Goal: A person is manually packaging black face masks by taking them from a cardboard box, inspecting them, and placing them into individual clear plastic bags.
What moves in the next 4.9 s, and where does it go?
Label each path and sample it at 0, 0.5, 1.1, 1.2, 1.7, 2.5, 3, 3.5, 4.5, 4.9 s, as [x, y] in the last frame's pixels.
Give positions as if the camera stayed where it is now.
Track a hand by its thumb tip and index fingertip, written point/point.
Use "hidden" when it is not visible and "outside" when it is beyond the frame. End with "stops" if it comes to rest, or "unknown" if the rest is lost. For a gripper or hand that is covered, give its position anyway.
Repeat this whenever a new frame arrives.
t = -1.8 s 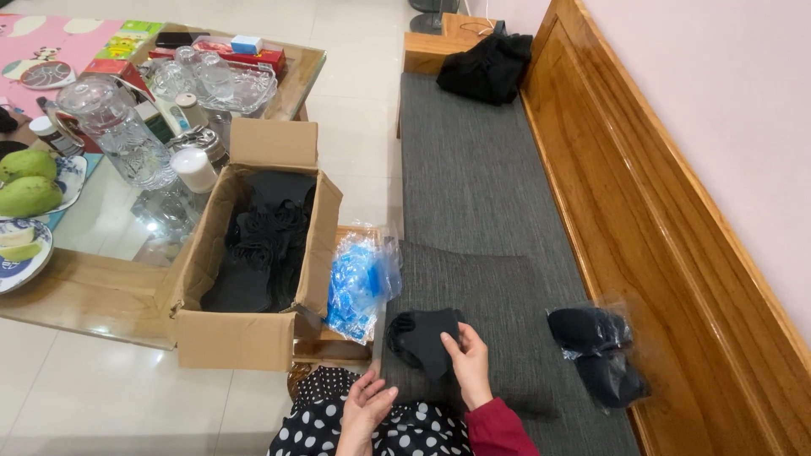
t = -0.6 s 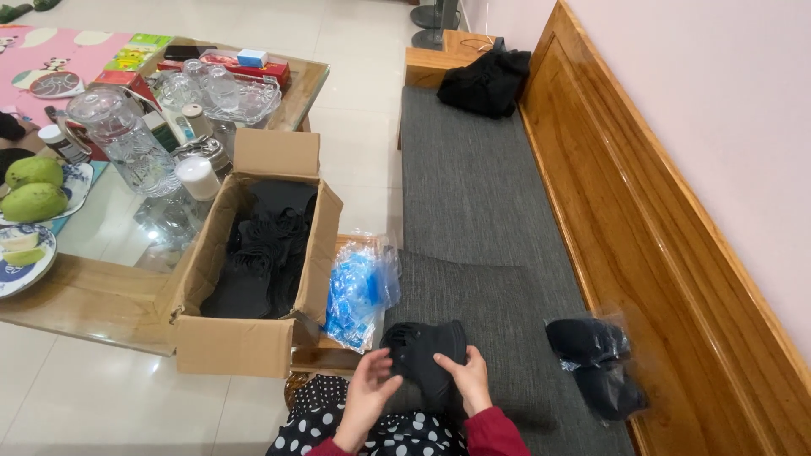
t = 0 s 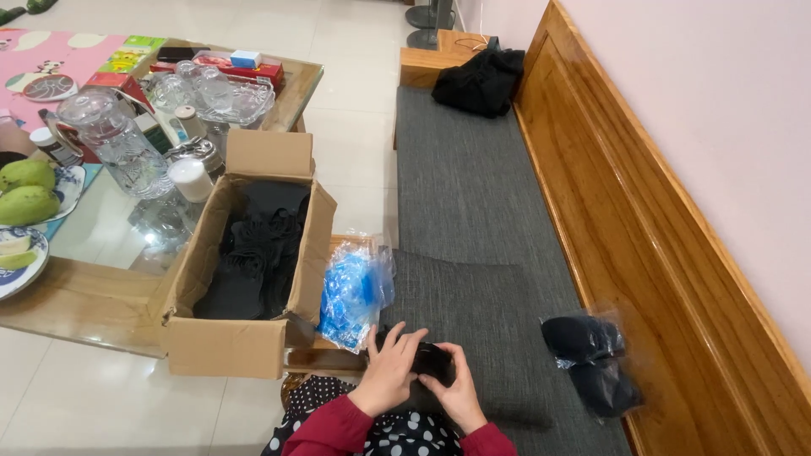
left hand: [410, 373]/[425, 330] [406, 374]/[423, 334] [403, 374]/[426, 339] [406, 373]/[428, 345] [413, 374]/[435, 344] [414, 374]/[424, 334] [405, 363]/[393, 337] [395, 348]/[401, 342] [367, 329]/[357, 293] [355, 297]/[355, 278]
right hand: [421, 374]/[435, 348] [427, 375]/[438, 348] [429, 376]/[438, 345] [428, 376]/[433, 350] [429, 378]/[436, 351] [431, 371]/[436, 350] [424, 362]/[425, 351] [428, 354]/[430, 342] [440, 344]/[452, 346] [441, 344]/[443, 339]

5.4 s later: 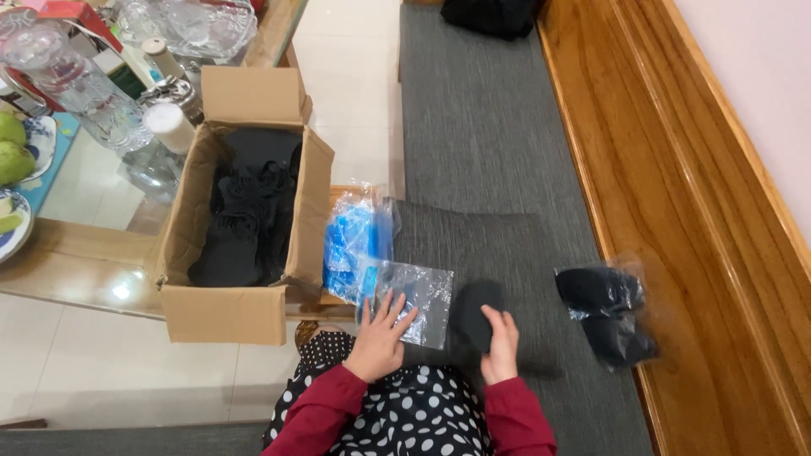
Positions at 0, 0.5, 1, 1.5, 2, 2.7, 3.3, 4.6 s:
stack of black face masks: [476, 314] [449, 322] [442, 328] [439, 327] [430, 323] [439, 334] [440, 334] [444, 310]
clear plastic bag with blue strip: [408, 301] [403, 297] [407, 293] [415, 288] [415, 295] [434, 324] [438, 328] [443, 306]
left hand: [401, 342]/[418, 307] [420, 318]/[418, 305] [414, 307]/[416, 307] [430, 322]/[431, 317] [412, 313]/[408, 288] [405, 340]/[416, 309] [401, 360]/[409, 331] [411, 322]/[396, 270]
right hand: [485, 307]/[487, 305] [451, 317]/[454, 312] [443, 323]/[445, 318] [446, 308]/[445, 301] [439, 312]/[434, 306] [445, 318]/[440, 310] [451, 324]/[447, 313] [435, 330]/[452, 292]

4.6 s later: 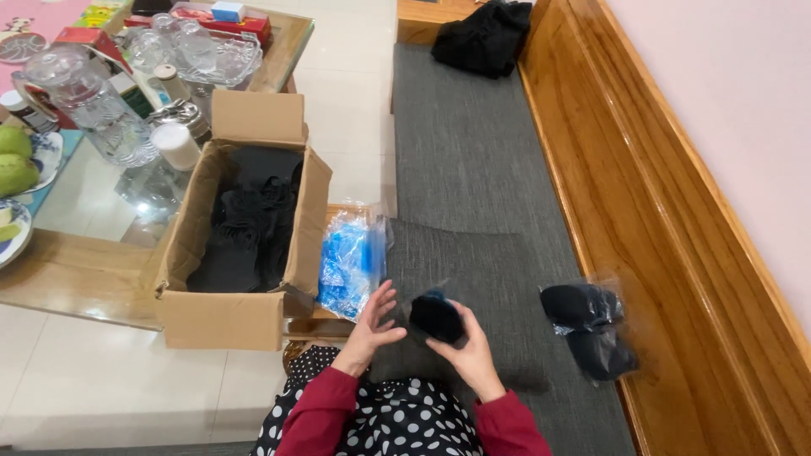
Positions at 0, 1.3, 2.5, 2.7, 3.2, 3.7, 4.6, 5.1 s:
stack of black face masks: [437, 318] [589, 351] stops
clear plastic bag with blue strip: [436, 314] [591, 348] stops
stack of black face masks: hidden hidden hidden [245, 167] [246, 161] [327, 223] [410, 321] [412, 322]
left hand: [405, 331]/[391, 282] [361, 354]/[362, 340] [239, 160]/[213, 168] [257, 160]/[224, 165] [260, 155]/[220, 157] [321, 236]/[319, 216] [397, 336]/[420, 303] [400, 340]/[423, 306]
right hand: [428, 339]/[445, 303] [575, 348]/[600, 361] [425, 328]/[439, 302] [424, 327]/[438, 304] [424, 327]/[439, 302] [414, 327]/[444, 289] [413, 335]/[423, 312] [418, 342]/[429, 311]

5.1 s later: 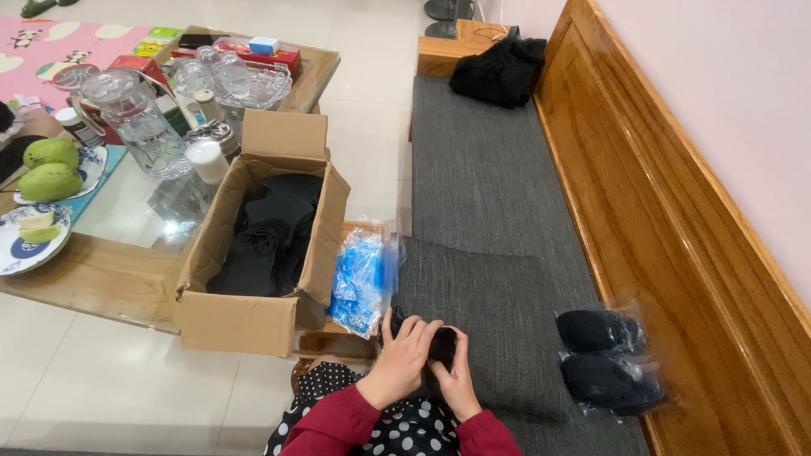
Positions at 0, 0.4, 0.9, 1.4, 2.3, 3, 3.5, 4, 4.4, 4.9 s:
stack of black face masks: [426, 339] [424, 336] [397, 354] [393, 351] [389, 355] [374, 361] [349, 357] [357, 355] [371, 356] [375, 361]
left hand: [414, 357]/[438, 322] [421, 353]/[418, 307] [405, 359]/[412, 349] [404, 356]/[408, 344] [398, 362]/[402, 350] [382, 369]/[391, 360] [358, 367]/[362, 356] [365, 364]/[360, 343] [383, 367]/[376, 345] [393, 373]/[390, 353]
right hand: [432, 361]/[444, 330] [432, 351]/[443, 330] [414, 359]/[413, 344] [417, 362]/[434, 332] [443, 338]/[458, 353] [453, 335]/[452, 340] [443, 334]/[471, 318] [427, 346]/[431, 321] [414, 362]/[413, 341] [408, 372]/[406, 361]

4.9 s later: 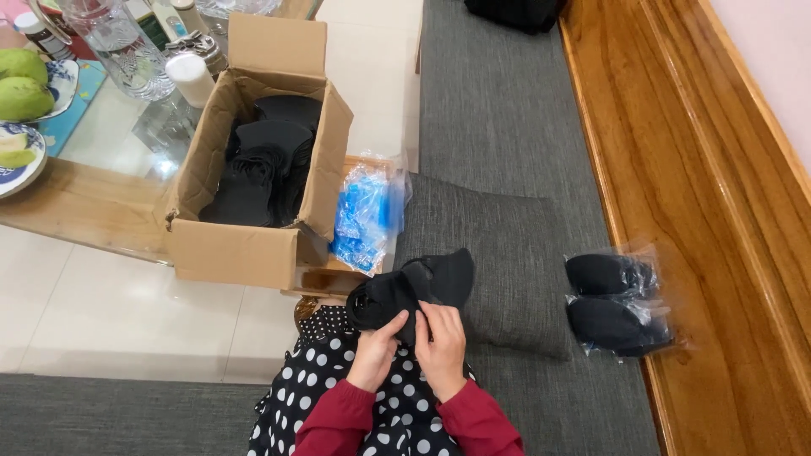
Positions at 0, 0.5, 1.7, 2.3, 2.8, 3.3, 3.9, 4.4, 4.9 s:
black face mask: [405, 290] [444, 274] [449, 271] [449, 272] [452, 272] [452, 272] [452, 272] [452, 272] hidden
black face mask: hidden hidden hidden hidden hidden hidden [406, 291] [393, 291] [446, 275]
left hand: [404, 315]/[400, 296] [396, 317]/[390, 299] [400, 314]/[393, 299] [402, 316]/[393, 298] [405, 316]/[398, 296] [407, 316]/[400, 296] [405, 314]/[398, 297] [398, 319]/[392, 301] [395, 319]/[383, 303]
right hand: [420, 314]/[419, 304] [465, 285]/[464, 285] [452, 290]/[464, 270] [451, 289]/[463, 270] [431, 299]/[436, 279] [417, 313]/[422, 297] [428, 310]/[426, 304] [422, 312]/[413, 307] [466, 284]/[475, 276]

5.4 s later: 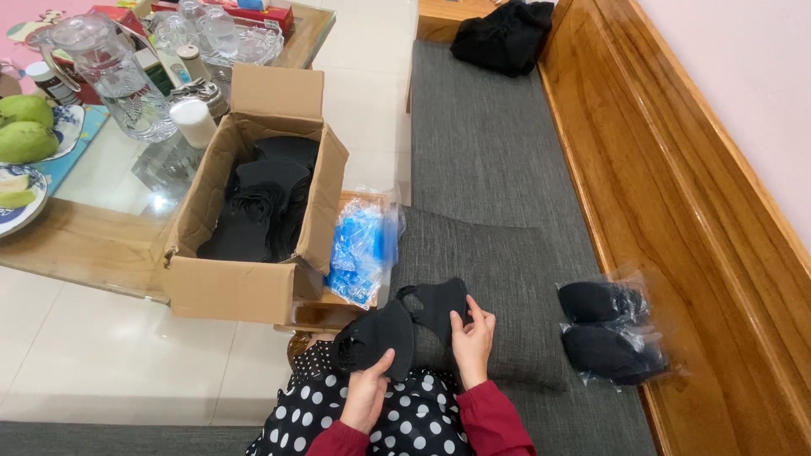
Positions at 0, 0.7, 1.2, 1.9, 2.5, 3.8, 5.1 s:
black face mask: hidden hidden hidden [398, 327] [431, 298] [437, 305] [442, 300]
left hand: [391, 353]/[379, 339] [384, 353]/[377, 337] [399, 356]/[390, 334] [400, 355]/[395, 336] [388, 353]/[376, 332] stops
right hand: [454, 313]/[469, 296] [455, 314]/[468, 298] [414, 339]/[424, 310] [415, 346]/[417, 337] [448, 315]/[451, 318] [452, 312]/[458, 297] [402, 342]/[417, 312]

